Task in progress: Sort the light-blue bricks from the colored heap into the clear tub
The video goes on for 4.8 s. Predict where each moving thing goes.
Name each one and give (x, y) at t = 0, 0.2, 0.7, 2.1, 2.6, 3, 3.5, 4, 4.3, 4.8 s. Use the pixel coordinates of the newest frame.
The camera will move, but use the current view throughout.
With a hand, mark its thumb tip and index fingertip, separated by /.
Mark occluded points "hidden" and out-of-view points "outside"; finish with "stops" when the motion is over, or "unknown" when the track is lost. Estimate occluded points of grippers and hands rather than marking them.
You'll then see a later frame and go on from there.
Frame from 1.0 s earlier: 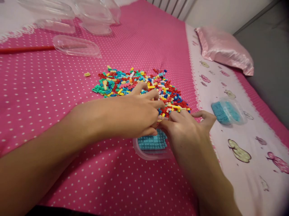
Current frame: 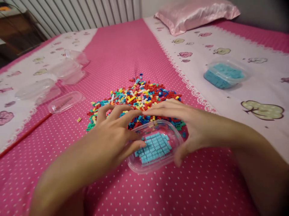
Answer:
clear tub with flat layer of light-blue bricks: (155, 146) (156, 146) (156, 148) (149, 144) (158, 155) stops
long yellow brick: hidden hidden hidden (161, 102) (161, 102) (159, 102) (165, 92) (166, 98) hidden hidden
left hand: (150, 145)/(142, 142) (152, 150)/(141, 146) (151, 148)/(150, 139) (150, 139)/(160, 132) (160, 148)/(168, 148) (132, 104)/(135, 106) (150, 114)/(154, 110) (139, 116)/(139, 114) (136, 123)/(134, 112) (120, 108)/(125, 100)
right hand: (168, 164)/(143, 115) (175, 171)/(140, 119) (169, 162)/(143, 124) (180, 96)/(175, 92) (166, 102)/(160, 96) (162, 102)/(162, 102) (166, 91)/(167, 95) (163, 100)/(173, 102) (162, 100)/(161, 97) (156, 115)/(151, 109)

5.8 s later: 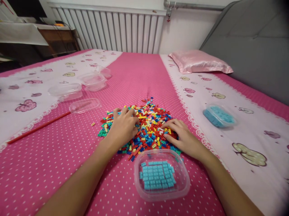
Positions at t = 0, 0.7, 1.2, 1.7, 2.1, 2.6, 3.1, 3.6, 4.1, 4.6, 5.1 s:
left hand: (135, 126)/(137, 126) (158, 150)/(154, 147) (162, 151)/(152, 149) outside/(158, 175) outside/(159, 170) outside/(161, 170) (157, 196)/(139, 151) (153, 188)/(144, 157) (153, 185)/(147, 160) stops
right hand: (164, 134)/(161, 130) (167, 131)/(164, 124) (161, 145)/(161, 147) (169, 154)/(162, 158) (168, 163)/(158, 164) (166, 166)/(155, 164) (160, 164)/(164, 170) (161, 173)/(156, 185) (154, 169)/(150, 174) (154, 167)/(150, 172) (157, 168)/(150, 173)

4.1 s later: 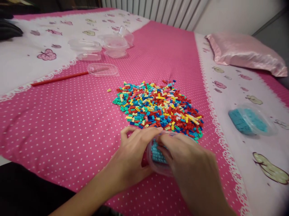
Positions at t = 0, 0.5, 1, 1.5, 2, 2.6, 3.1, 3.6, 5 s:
left hand: (158, 158)/(161, 134) (158, 160)/(162, 135) (157, 159)/(162, 134) (158, 158)/(162, 135) (157, 162)/(159, 132) (144, 93)/(140, 95) (136, 102)/(135, 103) (162, 122)/(163, 128) (154, 116)/(157, 115)
right hand: (165, 144)/(160, 148) (166, 143)/(160, 146) (167, 145)/(159, 147) (163, 149)/(159, 150) (167, 135)/(166, 137) (180, 95)/(175, 99) (181, 96)/(177, 99) (178, 120)/(172, 124) (169, 146)/(160, 149)

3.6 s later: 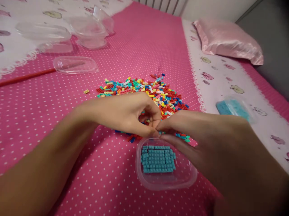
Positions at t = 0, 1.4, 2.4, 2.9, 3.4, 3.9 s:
small light-blue brick: hidden hidden hidden (166, 119) (166, 132) hidden
left hand: (151, 131)/(153, 139) (143, 123)/(146, 119) (156, 107)/(153, 110) (163, 117)/(170, 107) (163, 131)/(169, 120) (158, 114)/(158, 107)
right hand: (168, 129)/(162, 133) (162, 153)/(152, 157) (167, 121)/(166, 122) (174, 120)/(167, 116) (176, 134)/(171, 135) (177, 158)/(166, 162)

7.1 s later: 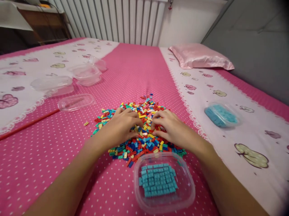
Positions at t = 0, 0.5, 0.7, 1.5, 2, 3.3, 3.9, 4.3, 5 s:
left hand: (141, 135)/(141, 129) (147, 144)/(142, 143) (144, 135)/(142, 134) (167, 142)/(150, 134) (160, 132)/(154, 128) (156, 134)/(147, 133) (155, 135)/(148, 133) stops
right hand: (153, 132)/(153, 131) (154, 128)/(149, 126) (154, 124)/(149, 122) (150, 137)/(155, 130) (155, 132)/(156, 131) unknown

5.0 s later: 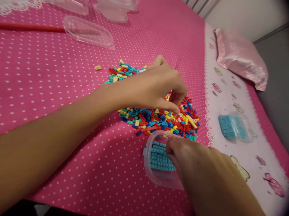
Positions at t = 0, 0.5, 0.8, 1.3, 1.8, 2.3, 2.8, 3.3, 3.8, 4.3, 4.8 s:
clear tub with flat layer of light-blue bricks: (171, 161) (171, 161) (171, 161) (171, 161) (171, 161) (171, 161) (171, 161) (175, 174) (176, 181) (157, 164) (154, 166)
small light-blue brick: hidden hidden hidden hidden hidden hidden hidden (184, 156) (192, 158) (169, 154) hidden
left hand: (181, 110)/(171, 108) (173, 106)/(169, 107) (154, 110)/(160, 113) (153, 117)/(152, 116) (158, 116)/(158, 117) (162, 116)/(159, 115) (171, 116)/(166, 115) (169, 116)/(169, 113) (180, 147)/(174, 145) (141, 142)/(158, 135) (138, 151)/(157, 142)
right hand: (183, 163)/(168, 158) (184, 162)/(169, 156) (189, 128)/(174, 126) (169, 114)/(157, 118) (185, 120)/(171, 128) (182, 117)/(171, 118) (176, 119)/(175, 119) (190, 154)/(182, 155) (206, 161)/(197, 159) (186, 150)/(176, 159) (169, 151)/(158, 149)

